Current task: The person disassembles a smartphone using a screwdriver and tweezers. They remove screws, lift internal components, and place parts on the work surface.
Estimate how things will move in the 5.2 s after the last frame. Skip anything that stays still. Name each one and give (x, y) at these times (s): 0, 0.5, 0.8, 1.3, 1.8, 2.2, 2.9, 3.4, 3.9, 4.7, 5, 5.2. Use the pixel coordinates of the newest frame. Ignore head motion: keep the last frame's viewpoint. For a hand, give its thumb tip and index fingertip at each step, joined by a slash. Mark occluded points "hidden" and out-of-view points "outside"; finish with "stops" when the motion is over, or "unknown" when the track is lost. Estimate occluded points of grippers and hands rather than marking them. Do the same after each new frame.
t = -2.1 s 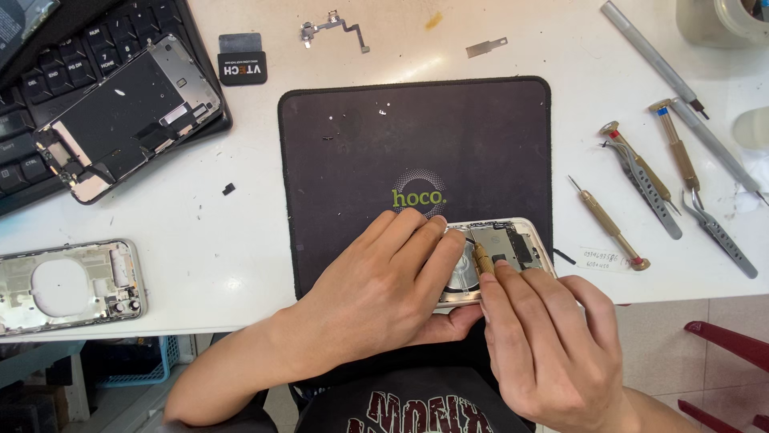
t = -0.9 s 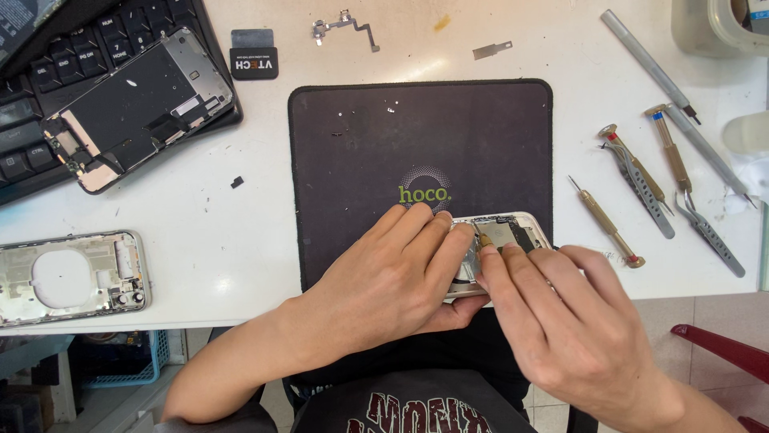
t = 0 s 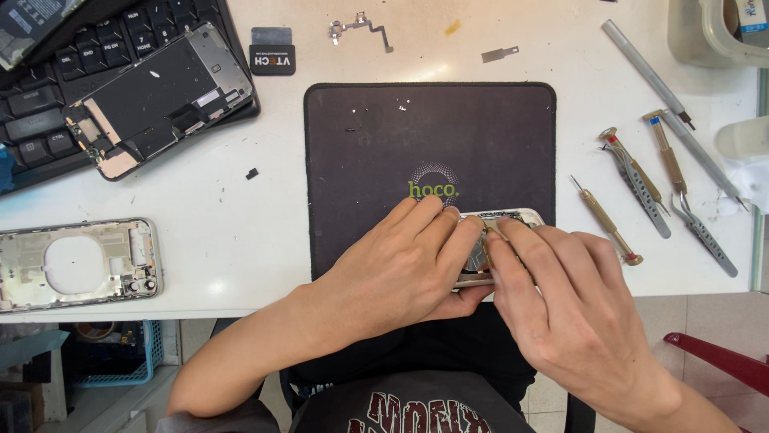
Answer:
white phone housing with charging coil: (466, 250) (466, 249) (467, 250) (466, 251) (464, 250) (462, 253) (490, 349) (484, 377) (478, 388) (482, 396) (497, 396) (484, 337)
gold screwdriver with black band: (506, 261) (504, 262) (504, 263) (501, 267) (502, 272) (612, 339) (634, 314) (600, 363) (594, 364) (582, 346) (650, 296) (683, 313)
left hand: (486, 294)/(469, 227) (485, 292)/(470, 221) (478, 292)/(470, 226) (482, 290)/(473, 216) (483, 290)/(476, 212) (467, 300)/(468, 217) (468, 382)/(517, 310) (462, 413)/(519, 358) (464, 424)/(511, 378) outside/(485, 338) outside/(469, 307) (490, 394)/(456, 276)
right hand: (505, 278)/(503, 240) (505, 266)/(509, 229) (487, 265)/(497, 237) (494, 264)/(499, 231) (506, 266)/(500, 230) (606, 330)/(631, 325) (583, 309)/(578, 280) (547, 347)/(537, 331) (543, 360)/(525, 338) (541, 349)/(519, 304) (639, 296)/(598, 269) (733, 299)/(666, 281)

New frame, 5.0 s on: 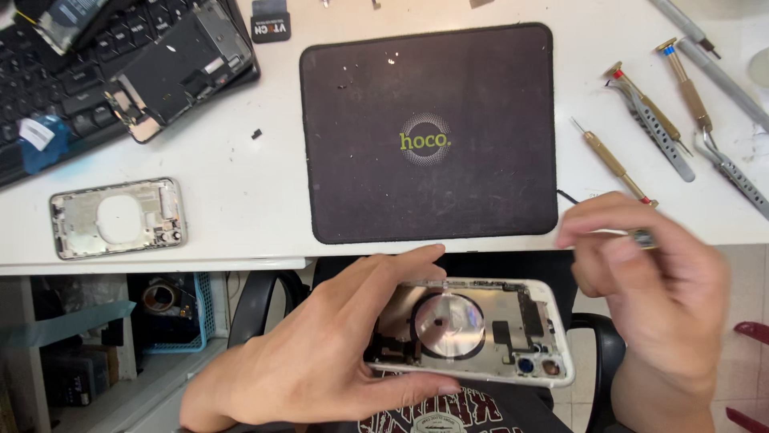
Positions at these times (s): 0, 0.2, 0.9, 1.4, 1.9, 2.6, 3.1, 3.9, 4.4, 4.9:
white phone housing with charging coil: (454, 330) (451, 280) (455, 257) (447, 266) (445, 265) stops
gold screwdriver with black band: (632, 241) (672, 258) (570, 259) (512, 255) (509, 259) (489, 269) (494, 273) (508, 273) (510, 280) (501, 272)
left hand: (442, 396)/(433, 251) (450, 329)/(430, 228) (472, 305)/(438, 224) (455, 307)/(428, 242) (454, 310)/(426, 244) (436, 285)/(424, 242) (434, 283)/(419, 248) (448, 292)/(424, 256) (432, 286)/(417, 265) (442, 287)/(419, 259)
right hand: (618, 240)/(580, 220) (723, 237)/(656, 227) (559, 275)/(577, 231) (494, 272)/(505, 247) (501, 271)/(499, 250) (465, 296)/(471, 266) (495, 321)/(473, 272) (513, 330)/(484, 274) (514, 312)/(491, 272) (513, 313)/(485, 264)

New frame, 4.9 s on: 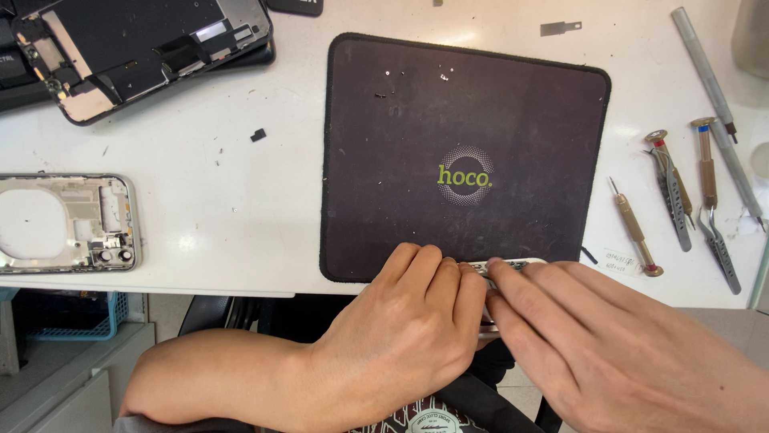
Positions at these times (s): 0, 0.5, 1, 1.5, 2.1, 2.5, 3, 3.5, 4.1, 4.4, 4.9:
white phone housing with charging coil: (473, 301) (471, 302) (471, 300) (467, 299) (471, 308) (462, 303) (472, 244) (476, 244) (474, 243) (473, 244) (475, 234)
gold screwdriver with black band: (529, 308) (532, 311) (533, 309) (526, 308) (490, 130) (464, 133) (625, 214) (561, 245) (557, 243) (552, 243) (593, 300)
left hand: (471, 320)/(449, 286) (482, 324)/(449, 290) (482, 329)/(452, 282) (478, 333)/(447, 291) (458, 330)/(455, 268) (449, 313)/(458, 264) (479, 315)/(464, 223) (475, 254)/(469, 240) (468, 258)/(464, 244) (470, 258)/(466, 243) (465, 290)/(488, 193)
right hand: (537, 353)/(512, 296) (542, 346)/(514, 296) (531, 343)/(510, 273) (549, 329)/(505, 276) (468, 136)/(508, 73) (446, 142)/(475, 86) (610, 207)/(723, 136) (542, 247)/(621, 185) (536, 246)/(601, 186) (529, 248)/(593, 186) (577, 293)/(654, 311)

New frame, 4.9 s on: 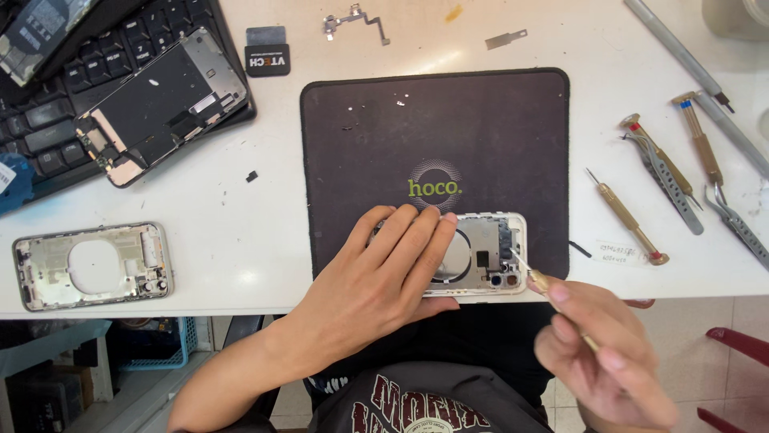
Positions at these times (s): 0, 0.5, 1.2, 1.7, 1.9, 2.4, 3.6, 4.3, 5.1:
white phone housing with charging coil: (445, 255) (454, 255) (456, 253) (456, 252) (455, 252) (452, 252) (452, 253) (451, 256) (488, 347)
gold screwdriver with black band: (565, 308) (517, 273) (510, 267) (499, 264) (496, 267) (493, 266) (488, 262) (497, 270) (642, 260)
left hand: (447, 308)/(445, 217) (472, 296)/(454, 208) (476, 297)/(455, 208) (473, 295)/(455, 207) (472, 295)/(454, 207) (470, 297)/(451, 212) (458, 293)/(446, 210) (461, 295)/(447, 212) (474, 357)/(502, 311)
right hand: (557, 302)/(615, 314) (513, 282)/(527, 289) (507, 276)/(515, 282) (486, 285)/(499, 266) (490, 285)/(488, 263) (490, 289)/(493, 263) (485, 295)/(479, 256) (489, 285)/(485, 255) (633, 256)/(634, 238)

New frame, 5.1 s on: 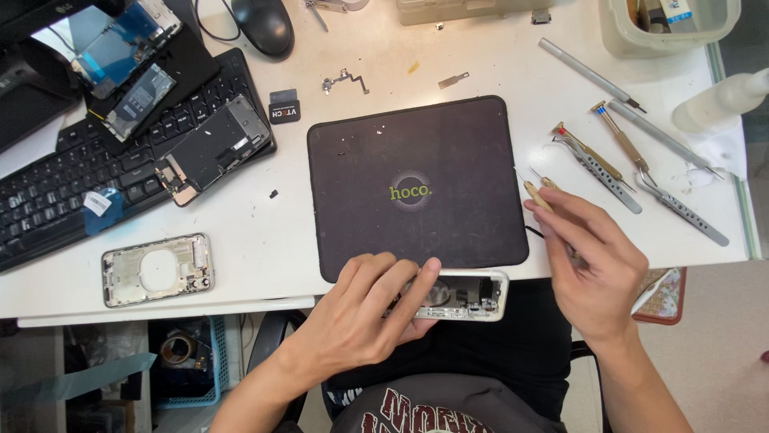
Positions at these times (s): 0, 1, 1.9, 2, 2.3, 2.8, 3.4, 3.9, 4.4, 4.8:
white phone housing with charging coil: (435, 295) (449, 337) (440, 341) (438, 341) (435, 346) (425, 349) (426, 335) (408, 273) (394, 223) (403, 225)
gold screwdriver with black band: (552, 220) (547, 220) (542, 221) (540, 220) (542, 227) (562, 395) (537, 354) (506, 267) (522, 233) (528, 235)
left hand: (433, 313)/(433, 257) (452, 358)/(451, 305) (444, 358)/(438, 314) (444, 359)/(435, 312) (442, 350)/(453, 326) (442, 352)/(446, 340) (428, 339)/(437, 316) (404, 306)/(404, 243) (417, 247)/(361, 198) (444, 234)/(374, 191)
right hand: (547, 220)/(539, 203) (543, 222)/(532, 204) (538, 222)/(529, 205) (537, 221)/(526, 205) (546, 232)/(546, 199) (498, 351)/(500, 333) (492, 320)/(478, 308) (478, 239)/(462, 223) (505, 208)/(504, 187) (508, 214)/(509, 197)

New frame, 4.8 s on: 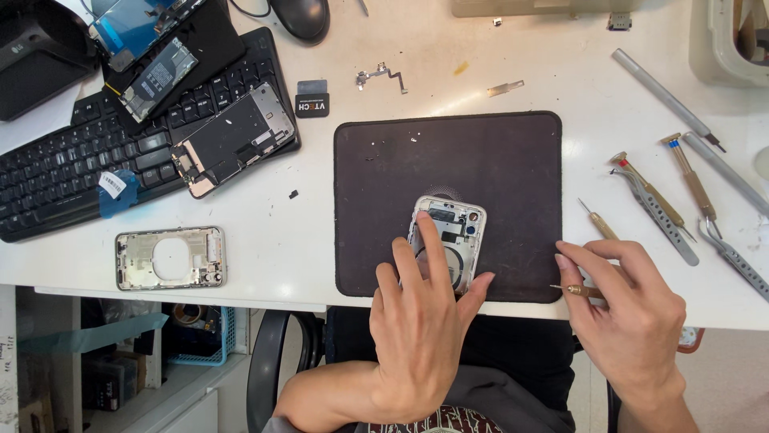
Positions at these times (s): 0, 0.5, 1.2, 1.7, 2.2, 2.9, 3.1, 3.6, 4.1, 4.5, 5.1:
white phone housing with charging coil: (442, 262) (448, 290) (448, 291) (457, 285) (457, 247) (238, 204) (113, 171) (112, 169) (117, 168) (117, 168) hidden
gold screwdriver with black band: (582, 291) (552, 302) (551, 299) (557, 289) (579, 258) (564, 272) (568, 261) (599, 242) (630, 224) (706, 262) (617, 263)
bare silver phone frame with round hole: (171, 259) (171, 259) (171, 259) (171, 259) (171, 259) (171, 259) (171, 259) (171, 259) (186, 274) (320, 271) (470, 246)
left hand: (486, 276)/(415, 222) (462, 281)/(452, 232) (459, 263)/(455, 242) (412, 301)/(393, 290) (384, 277)/(369, 274) (129, 240)/(129, 234) (11, 202)/(12, 204) (25, 188)/(4, 184) (182, 321)/(174, 252) (322, 319)/(311, 236) (489, 291)/(488, 203)
right hand: (562, 262)/(566, 244) (528, 268)/(525, 248) (521, 269)/(523, 250) (542, 273)/(537, 253) (555, 252)/(551, 244) (543, 261)/(538, 249) (550, 257)/(544, 244) (578, 240)/(573, 229) (631, 232)/(622, 215) (690, 266)/(702, 242) (579, 278)/(582, 232)

